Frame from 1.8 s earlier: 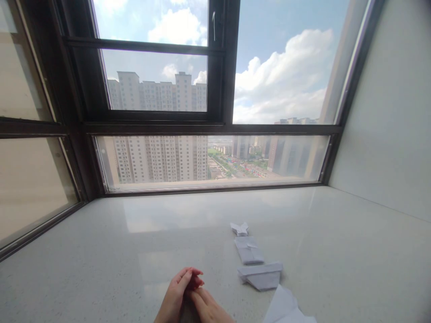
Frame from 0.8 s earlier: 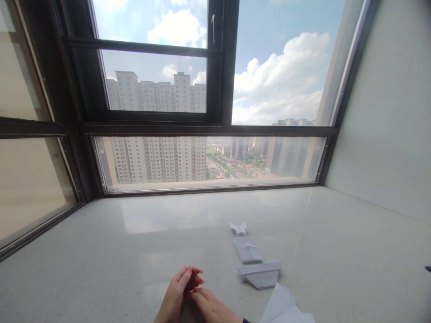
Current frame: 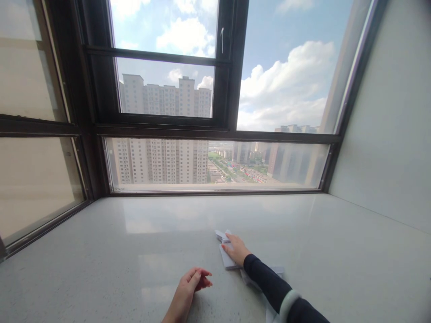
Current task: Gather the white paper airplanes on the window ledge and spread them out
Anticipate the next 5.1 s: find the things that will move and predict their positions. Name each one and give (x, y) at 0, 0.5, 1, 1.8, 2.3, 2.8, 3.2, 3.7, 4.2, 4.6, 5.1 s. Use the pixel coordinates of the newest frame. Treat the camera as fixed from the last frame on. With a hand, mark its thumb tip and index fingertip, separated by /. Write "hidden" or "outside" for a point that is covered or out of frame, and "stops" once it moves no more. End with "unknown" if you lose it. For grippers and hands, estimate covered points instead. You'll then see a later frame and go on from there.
small white origami butterfly: (222, 237) (179, 248) (179, 248) (179, 248) (179, 248) (179, 248) (179, 250) (178, 248) (178, 245) stops
small white origami butterfly: hidden (166, 256) (166, 256) (166, 256) (166, 256) (166, 256) hidden hidden hidden hidden (196, 250)
square folded paper envelope: (230, 257) (211, 278) (211, 278) (211, 278) (211, 278) (191, 277) (178, 277) (181, 285) (186, 294) (195, 293) (190, 291)
white paper boat: (259, 276) (259, 276) (259, 276) (237, 265) (239, 264) (236, 267) (232, 268) (222, 273) (210, 278) (236, 273) (239, 266)
large white paper airplane: (273, 313) (273, 313) (242, 295) (213, 278) (216, 284) (209, 292) (210, 297) (214, 295) (226, 306) (219, 291) (227, 273)
white paper boat: hidden hidden hidden (203, 262) (199, 265) (202, 260) (197, 267) (198, 261) (190, 269) (197, 265) (209, 275)
left hand: (204, 269)/(210, 279) (205, 270)/(208, 289) (209, 273)/(211, 293) (203, 276)/(203, 293) (205, 288)/(207, 306) (199, 285)/(196, 262) (168, 266)/(167, 246) (199, 280)/(199, 259) (170, 271)/(176, 252) (188, 272)/(186, 257) (194, 278)/(194, 255)
right hand: (225, 246)/(225, 237) (220, 272)/(217, 256) unknown

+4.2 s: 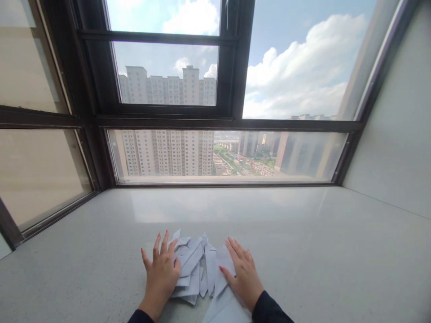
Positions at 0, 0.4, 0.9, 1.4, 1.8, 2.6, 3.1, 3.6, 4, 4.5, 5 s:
small white origami butterfly: (178, 235) (177, 233) (177, 233) (177, 233) (177, 233) (177, 233) (177, 231) (193, 235) (206, 237) (220, 240) (219, 237)
square folded paper envelope: (187, 281) (197, 281) (192, 279) (187, 281) (189, 281) (191, 280) (192, 292) (194, 295) (196, 303) (212, 266) (210, 282)
white paper boat: (211, 267) (238, 264) (241, 257) hidden hidden hidden hidden hidden hidden hidden hidden
large white paper airplane: (226, 296) (220, 282) (229, 263) (223, 293) (224, 304) (221, 308) (220, 310) (220, 307) (220, 305) (220, 303) (219, 314)
pointed white paper airplane: hidden hidden (158, 273) (186, 308) stops
white paper boat: (192, 258) (199, 254) (211, 264) (211, 262) (210, 276) (208, 251) (211, 256) (214, 249) (219, 252) hidden hidden
square folded paper envelope: hidden hidden hidden (187, 238) (206, 258) hidden hidden hidden hidden (196, 278) (187, 246)
left hand: (172, 259)/(178, 242) (190, 261)/(188, 246) (196, 267)/(196, 245) (185, 251)/(188, 235) (203, 272)/(210, 255) (188, 254)/(189, 235) (189, 252)/(187, 235) (188, 252)/(189, 239) (194, 263)/(196, 251) (204, 280)/(202, 249) (186, 252)/(189, 253)
right hand: (220, 267)/(221, 246) (212, 301)/(206, 264) (219, 273)/(226, 243) (218, 269)/(219, 242) (217, 264)/(218, 271) (210, 277)/(209, 254) (210, 277)/(210, 251) (209, 278)/(208, 254) (207, 322)/(198, 271) (229, 272)/(216, 249) (232, 278)/(222, 240)

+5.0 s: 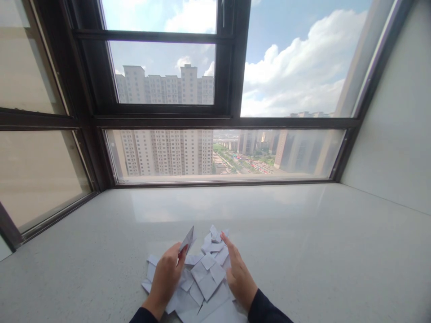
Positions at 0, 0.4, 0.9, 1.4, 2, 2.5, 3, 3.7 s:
small white origami butterfly: (215, 235) (215, 235) (215, 235) (215, 235) (207, 233) (199, 230) stops
small white origami butterfly: (210, 247) (210, 247) hidden hidden (191, 239) (185, 232) stops
square folded paper envelope: (208, 275) (208, 275) (208, 275) (213, 282) (179, 269) (157, 261) (154, 266) (154, 266)
white paper boat: hidden hidden hidden (236, 295) (226, 269) (220, 282) hidden hidden
large white paper airplane: (219, 310) (219, 310) (219, 310) (219, 306) (210, 280) (199, 294) (182, 289) (146, 300)
pointed white paper airplane: (185, 305) (185, 305) (185, 305) (164, 284) (135, 268) (112, 268) (127, 267) (127, 267)
white paper boat: hidden hidden (223, 259) (223, 259) (191, 255) (177, 249) stops
square folded paper envelope: (187, 244) (194, 262) (194, 263) (183, 258) (166, 245) (150, 241) (155, 239) (155, 239)
left hand: (185, 250)/(188, 251) (175, 263)/(192, 256) (170, 251)/(174, 242) (217, 274)/(207, 246) (188, 275)/(191, 255) (151, 250)/(143, 240) (198, 286)/(203, 261) (195, 290)/(197, 261)
right hand: (231, 275)/(221, 238) (233, 268)/(221, 243) (231, 256)/(220, 240) (237, 251)/(232, 230) (237, 255)/(232, 230) (232, 265)/(220, 247) (229, 270)/(212, 252) (227, 271)/(210, 261)

